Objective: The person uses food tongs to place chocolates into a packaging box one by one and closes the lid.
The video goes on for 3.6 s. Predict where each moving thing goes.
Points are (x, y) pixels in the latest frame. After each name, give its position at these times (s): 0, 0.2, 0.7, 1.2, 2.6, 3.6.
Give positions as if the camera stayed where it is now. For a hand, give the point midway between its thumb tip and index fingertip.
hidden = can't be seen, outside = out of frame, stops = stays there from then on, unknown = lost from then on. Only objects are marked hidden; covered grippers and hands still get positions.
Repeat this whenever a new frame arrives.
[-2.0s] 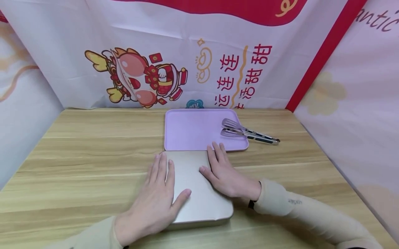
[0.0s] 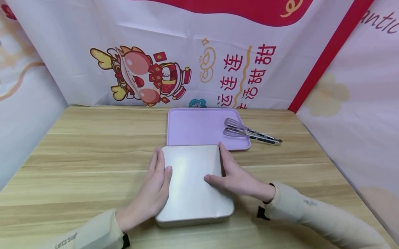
left hand: (162, 158) (162, 158) (167, 156) (170, 157) (169, 152) unknown
right hand: (210, 157) (209, 159) (205, 152) (201, 157) (205, 144) unknown

